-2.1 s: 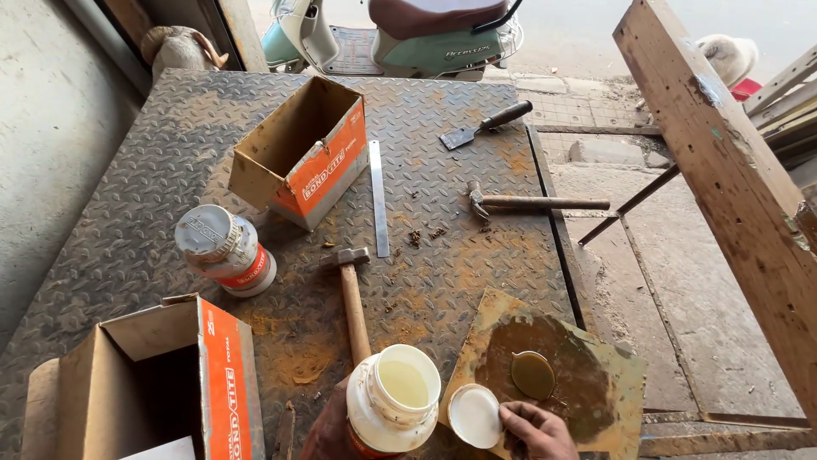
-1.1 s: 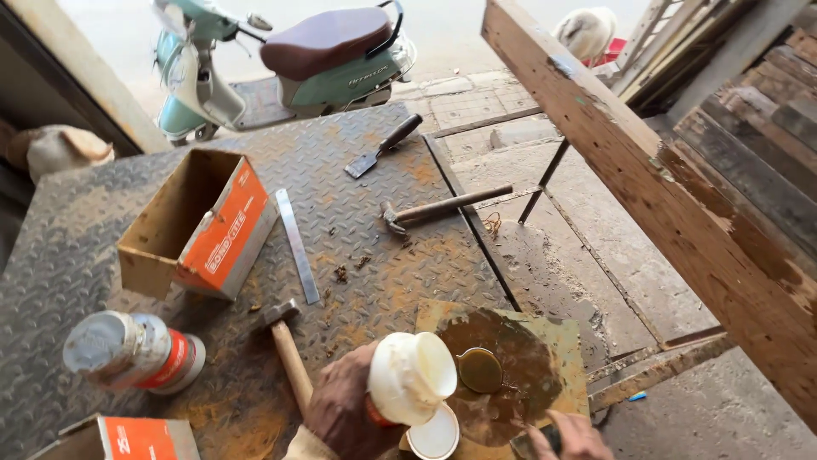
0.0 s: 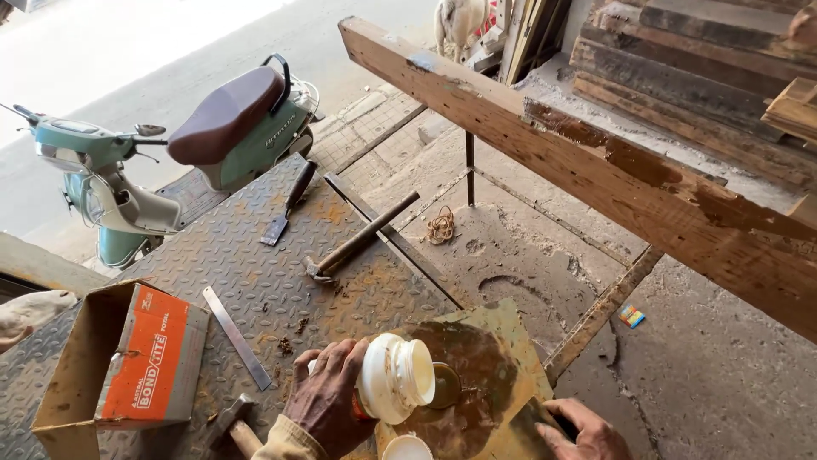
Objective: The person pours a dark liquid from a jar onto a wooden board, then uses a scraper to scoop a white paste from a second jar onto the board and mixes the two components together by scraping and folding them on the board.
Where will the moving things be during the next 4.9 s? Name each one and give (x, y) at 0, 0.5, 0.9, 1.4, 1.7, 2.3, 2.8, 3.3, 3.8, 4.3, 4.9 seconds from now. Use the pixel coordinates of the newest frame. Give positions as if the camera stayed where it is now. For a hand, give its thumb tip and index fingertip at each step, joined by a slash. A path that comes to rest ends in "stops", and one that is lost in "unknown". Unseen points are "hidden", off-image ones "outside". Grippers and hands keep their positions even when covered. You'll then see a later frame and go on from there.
white jar with orange label: (391, 378) (391, 380) (390, 380) (389, 378) (386, 378) (385, 376) (376, 379) stops
flat rectangular metal scraper: (534, 428) (539, 439) (539, 442) (540, 440) (540, 439) (541, 441) (540, 439) (540, 437) (539, 436) (531, 407) (476, 358)
left hand: (382, 414)/(366, 337) (385, 418)/(367, 337) (379, 421)/(363, 338) (380, 417)/(359, 339) (379, 421)/(359, 336) (374, 420)/(355, 339) (364, 408)/(347, 337) (367, 412)/(349, 334) stops
right hand: (537, 428)/(541, 408) (545, 447)/(536, 421) (544, 445)/(535, 427) (543, 446)/(534, 427) (545, 447)/(536, 428) (547, 449)/(538, 430) (539, 421)/(531, 407) (546, 447)/(534, 421) (543, 446)/(533, 422) (538, 407)/(532, 398) (502, 357)/(491, 342)

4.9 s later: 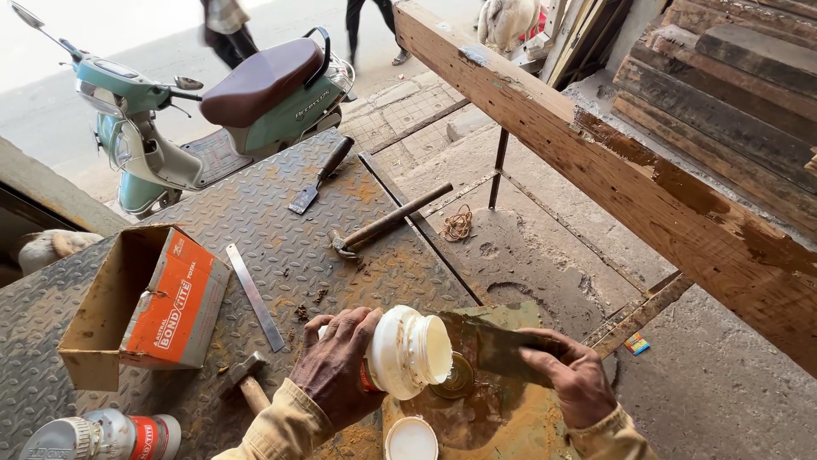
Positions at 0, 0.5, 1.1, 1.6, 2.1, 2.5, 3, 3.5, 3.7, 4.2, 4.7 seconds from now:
flat rectangular metal scraper: (507, 353) (481, 335) (481, 335) (481, 336) (484, 339) (479, 350) (507, 370) (514, 439) (499, 370) (482, 367) (513, 378)
left hand: (394, 390)/(381, 311) (394, 391)/(377, 311) (394, 386)/(381, 308) (389, 387)/(381, 308) (392, 385)/(381, 307) (395, 382)/(375, 303) (407, 386)/(377, 313) (403, 395)/(374, 321) (408, 399)/(377, 324) stops
right hand: (529, 356)/(519, 339) (496, 342)/(488, 324) (491, 343)/(483, 327) (491, 345)/(484, 329) (496, 350)/(488, 333) (495, 360)/(487, 343) (500, 390)/(487, 365) (512, 438)/(502, 424) (513, 367)/(501, 361) (499, 352)/(492, 349) (527, 374)/(517, 367)

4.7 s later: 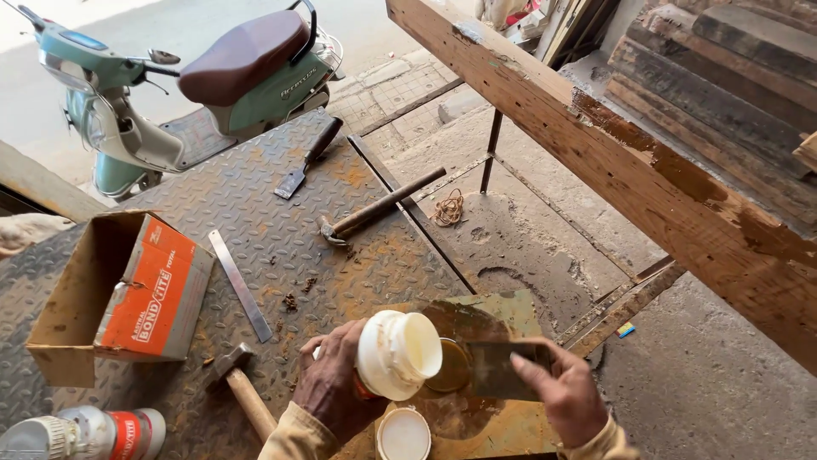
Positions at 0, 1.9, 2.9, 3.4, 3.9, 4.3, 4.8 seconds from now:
white jar with orange label: (394, 356) hidden (374, 436) (265, 449) outside (173, 457) (173, 457)
white round jar lid: (403, 436) (318, 412) (322, 448) outside outside outside outside
flat rectangular metal scraper: (504, 369) hidden hidden hidden (530, 415) (551, 405) (514, 368)
right hand: (519, 365)/(509, 358) (358, 436)/(319, 354) (349, 425)/(324, 387) (379, 372)/(378, 330) (558, 402)/(583, 394) (566, 409)/(596, 396) (535, 365)/(530, 352)

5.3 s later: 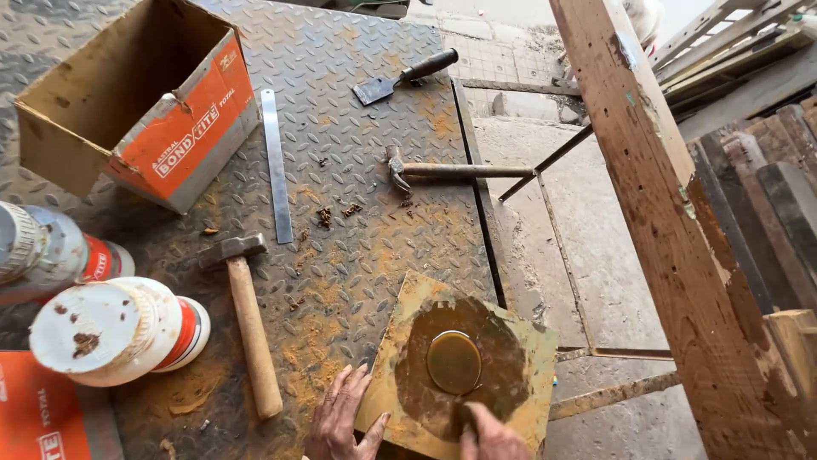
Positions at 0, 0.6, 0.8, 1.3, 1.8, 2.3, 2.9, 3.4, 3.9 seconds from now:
flat rectangular metal scraper: (465, 419) (460, 375) (450, 382) (462, 359) (450, 382) (450, 363) (442, 388) (450, 394) (457, 357)
left hand: (380, 415)/(364, 371) (386, 419)/(365, 370) (388, 427)/(363, 370) (384, 438)/(360, 373) (382, 438)/(363, 377) (378, 443)/(365, 374) (379, 436)/(362, 374) (362, 411)/(364, 379) (384, 437)/(367, 373)
right hand: (479, 430)/(475, 400) (500, 402)/(467, 367) (480, 386)/(454, 373) (486, 377)/(470, 355) (468, 390)/(445, 377) (480, 374)/(450, 356) (460, 399)/(438, 384) (465, 421)/(450, 387) (480, 375)/(456, 359)

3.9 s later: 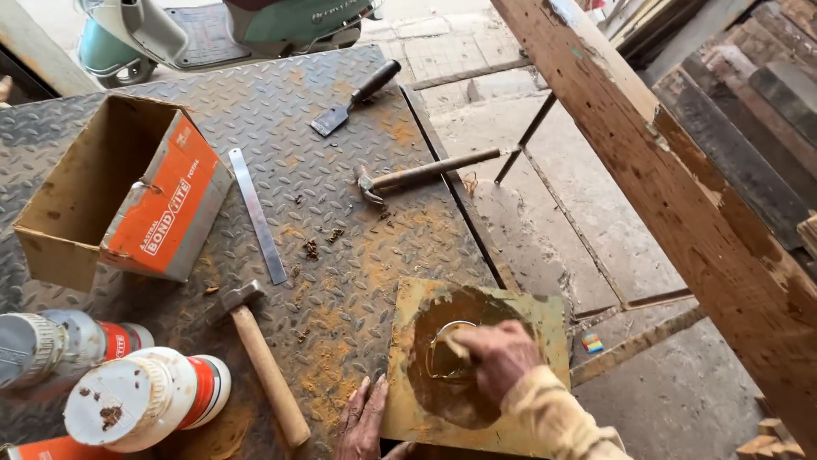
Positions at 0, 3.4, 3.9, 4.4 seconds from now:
flat rectangular metal scraper: (454, 349) (473, 368) (455, 338) (469, 351)
left hand: (411, 440)/(381, 385) outside/(579, 369) (417, 436)/(369, 375) (381, 413)/(375, 387)
right hand: (480, 360)/(454, 350) (494, 379)/(480, 366) (471, 325)/(458, 316) (491, 354)/(478, 332)

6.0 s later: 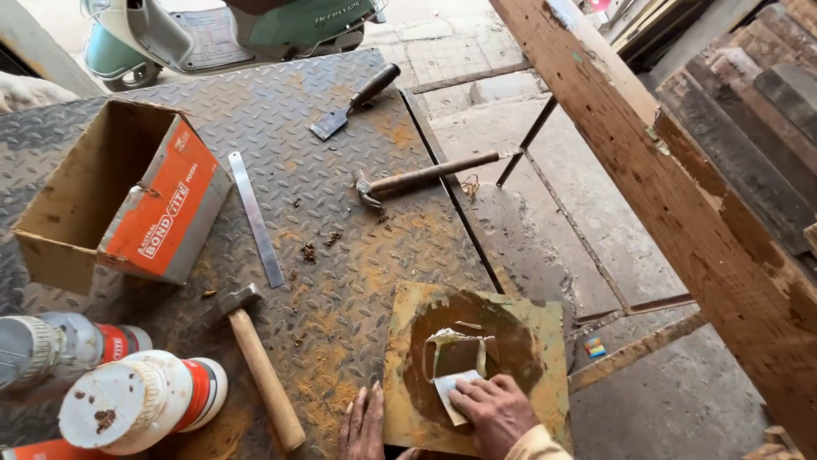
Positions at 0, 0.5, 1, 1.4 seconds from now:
flat rectangular metal scraper: (456, 394) (461, 385) (455, 369) (458, 358)
right hand: (478, 406)/(454, 387) (473, 395)/(453, 378) (475, 383)/(456, 377) (490, 345)/(465, 332)

